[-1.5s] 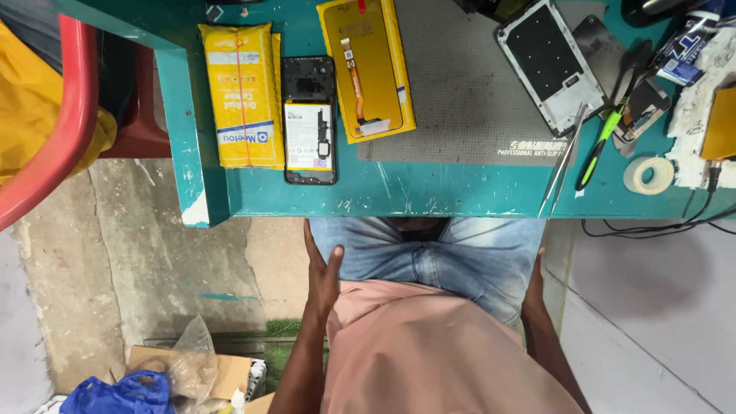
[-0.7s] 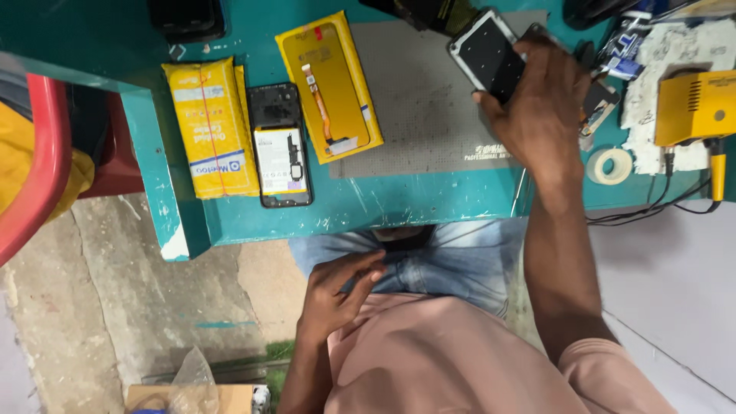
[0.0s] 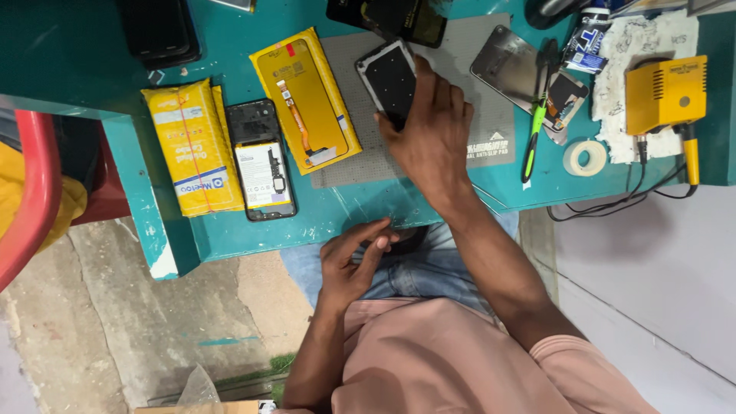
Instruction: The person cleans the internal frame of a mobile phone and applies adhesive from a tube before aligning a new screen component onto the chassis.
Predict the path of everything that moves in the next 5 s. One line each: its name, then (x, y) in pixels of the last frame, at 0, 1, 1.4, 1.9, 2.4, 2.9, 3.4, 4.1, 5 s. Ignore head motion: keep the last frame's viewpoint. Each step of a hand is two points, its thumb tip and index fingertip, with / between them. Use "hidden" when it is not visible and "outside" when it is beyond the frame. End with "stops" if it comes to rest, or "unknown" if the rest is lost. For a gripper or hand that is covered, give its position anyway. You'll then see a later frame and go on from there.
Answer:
phone chassis frame with black pad: (400, 97) (441, 96) (449, 87) (457, 64) (443, 88) (441, 97) (437, 103) (422, 105) (423, 104)
metal tweezers: (488, 198) (488, 198) (468, 186) (465, 194) (212, 184) (184, 107) (241, 76) (215, 32) (215, 32)
blue and black adhesive tube: (588, 41) (588, 41) (588, 41) (588, 41) (588, 41) (588, 41) (588, 41) (588, 41) (610, 35)
left hand: (385, 238)/(386, 220) (420, 192)/(405, 152) (469, 190)/(440, 151) (470, 182)/(467, 169) (215, 159)/(208, 145) (197, 82)/(189, 74) outside (359, 133)/(348, 98) (388, 182)/(386, 164)
right hand: (381, 119)/(420, 60) (455, 135)/(466, 101) (467, 125)/(470, 100) (472, 104)/(476, 79) (429, 143)/(473, 95) (426, 150)/(470, 109) (421, 154)/(466, 112) (408, 153)/(451, 115) (601, 82)/(611, 57)

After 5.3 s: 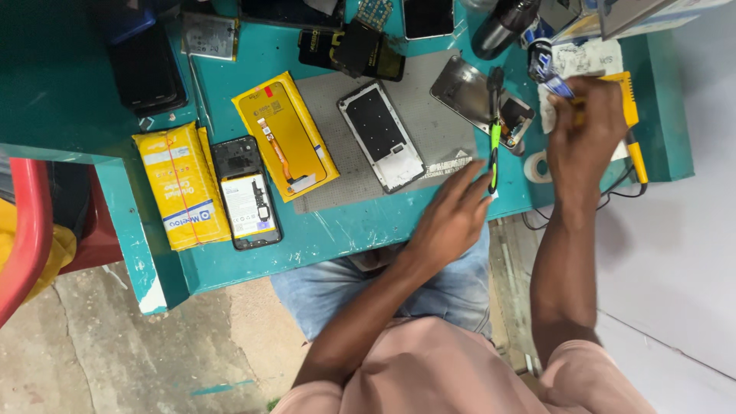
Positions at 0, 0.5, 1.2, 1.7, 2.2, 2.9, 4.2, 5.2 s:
phone chassis frame with black pad: (382, 137) (382, 137) (382, 137) (382, 137) (382, 137) (373, 160) (343, 244) (346, 268)
blue and black adhesive tube: (544, 64) (610, 198) (446, 203) (401, 216) (444, 108) (435, 92) stops
green and black toothbrush: (495, 132) (512, 115) (512, 116) (512, 116) (512, 116) (512, 116) (527, 106) (440, 197)
left hand: (489, 205)/(487, 175) (505, 174)/(509, 154) (430, 247)/(424, 199) (403, 232)/(396, 205) (375, 196)/(368, 175) (386, 254)/(308, 167) (331, 224)/(309, 191) (342, 246)/(325, 201)
right hand: (558, 103)/(566, 94) (556, 220)/(575, 223) (465, 238)/(466, 233) (407, 243)/(411, 217) (449, 128)/(467, 104) (377, 205)/(416, 139) (534, 124)/(536, 104) (440, 190)/(425, 180)

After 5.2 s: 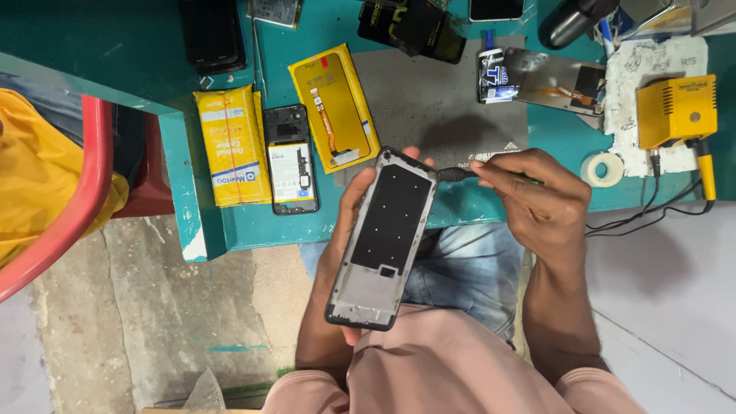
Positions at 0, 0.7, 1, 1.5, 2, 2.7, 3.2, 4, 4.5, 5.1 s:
phone chassis frame with black pad: (382, 239) (376, 228) (378, 226) (378, 206) (374, 187) (371, 185) (434, 192) (326, 223) (283, 226) (287, 230)
green and black toothbrush: (495, 176) (489, 212) (482, 205) (468, 238) (470, 253) (453, 277) (513, 227) (460, 126) (432, 120) (432, 120)
left hand: (382, 216)/(372, 169) (355, 171)/(370, 140) (363, 196)/(362, 161) (394, 279)/(354, 150) (392, 277)/(344, 127) (391, 274)/(327, 132) (446, 295)/(401, 136) (273, 180)/(298, 160) (223, 217)/(230, 173) (229, 240)/(235, 179)
right hand: (489, 173)/(477, 160) (460, 200)/(449, 201) (471, 202)/(455, 195) (453, 240)/(448, 235) (462, 247)/(460, 240) (453, 267)/(455, 265) (501, 222)/(486, 209) (463, 138)/(459, 97) (323, 144)/(342, 88) (313, 147)/(341, 84)

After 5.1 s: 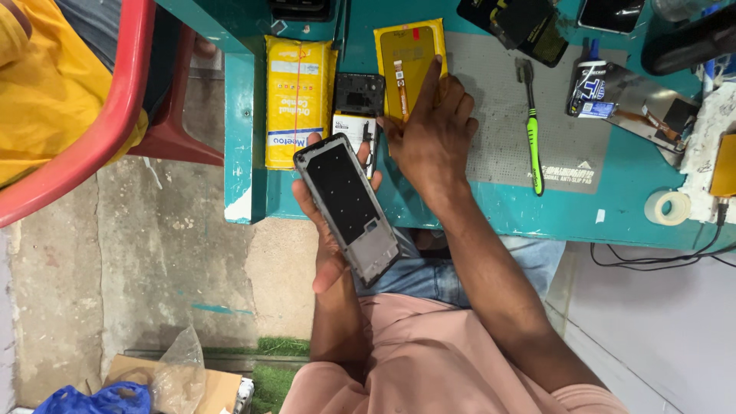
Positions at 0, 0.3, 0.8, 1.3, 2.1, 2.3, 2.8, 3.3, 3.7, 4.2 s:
phone chassis frame with black pad: (347, 208) (341, 204) (354, 198) (358, 194) (397, 159) (407, 161) (416, 181) (442, 202) (445, 196) (460, 144)
new screen with yellow backing: (409, 76) (411, 75) (420, 73) (420, 71) (468, 113) (466, 139) (471, 162) (498, 194) (531, 201) (583, 154)
left hand: (289, 207)/(298, 141) (330, 278)/(281, 182) (361, 262)/(282, 168) (368, 256)/(285, 160) (378, 198)/(325, 96) (385, 195)/(331, 90) (402, 224)/(345, 98) (408, 259)/(379, 114) (399, 244)/(378, 111) (394, 154)/(390, 50)
right hand: (383, 125)/(442, 65) (390, 126)/(443, 65) (403, 122)/(458, 53) (415, 117)/(465, 49) (465, 159)/(538, 77) (469, 178)/(533, 97) (488, 194)/(498, 138) (570, 188)/(507, 168) (598, 193)/(524, 174) (610, 192)/(607, 104)

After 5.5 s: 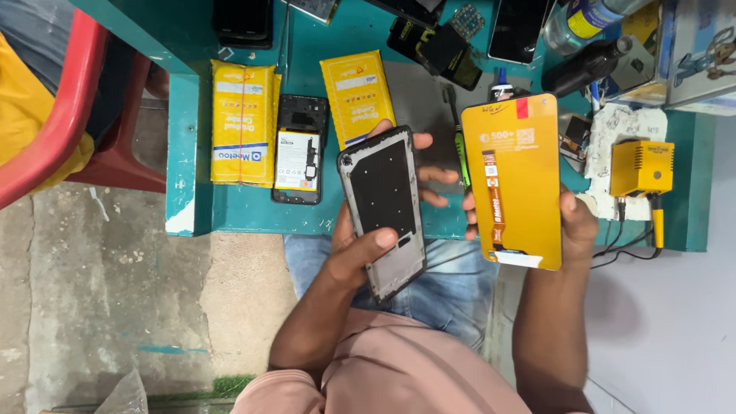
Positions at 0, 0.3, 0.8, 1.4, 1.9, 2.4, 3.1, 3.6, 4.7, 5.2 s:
phone chassis frame with black pad: (384, 213) (391, 202) (411, 202) (387, 228) (395, 209) (399, 213) (398, 235) (418, 245) (391, 185) (392, 165)
new screen with yellow backing: (513, 182) (488, 206) (495, 207) (583, 167) (547, 193) (541, 198) (559, 186) (555, 180) (554, 171) (438, 165)
left hand: (390, 235)/(382, 124) (412, 231)/(383, 126) (436, 242)/(401, 142) (404, 274)/(376, 171) (404, 246)/(390, 128) (399, 251)/(406, 127) (407, 281)/(396, 172) (425, 289)/(420, 187) (375, 196)/(381, 106) (349, 139)/(408, 122)
right hand: (575, 200)/(493, 166) (529, 232)/(480, 189) (517, 245)/(502, 181) (611, 215)/(549, 164) (577, 246)/(519, 194) (570, 252)/(521, 205) (599, 229)/(525, 181) (609, 216)/(527, 173) (561, 224)/(525, 175) (417, 179)/(447, 101)

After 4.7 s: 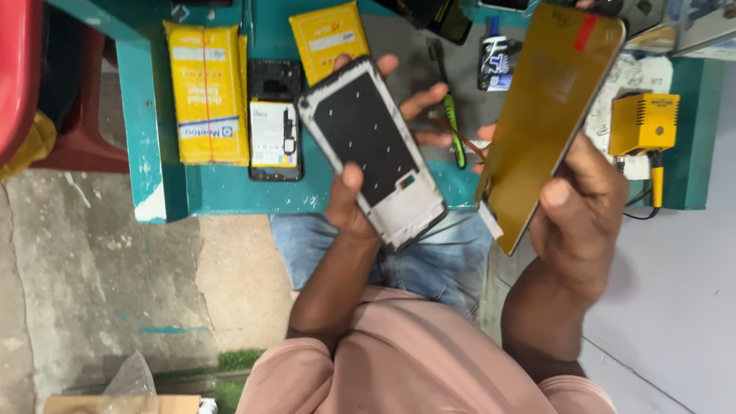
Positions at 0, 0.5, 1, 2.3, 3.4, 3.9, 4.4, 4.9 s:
phone chassis frame with black pad: (370, 152) (373, 130) (390, 149) (395, 154) (392, 168) (390, 171) (387, 146) (292, 178)
new screen with yellow backing: (550, 124) (418, 124) (394, 111) (419, 171) (416, 179) (413, 179) (423, 169) (433, 76)
left hand: (351, 164)/(355, 63) (323, 104)/(386, 80) (340, 82)/(390, 67) (348, 75)/(383, 100) (334, 80)/(390, 80) (333, 75)/(387, 90) (330, 77)/(370, 96) (231, 157)/(276, 96)
right hand: (557, 184)/(518, 132) (395, 143)/(424, 48) (358, 147)/(355, 71) (379, 169)/(372, 119) (380, 172)/(374, 129) (384, 167)/(379, 130) (382, 117)/(395, 91) (487, 57)/(406, 58)

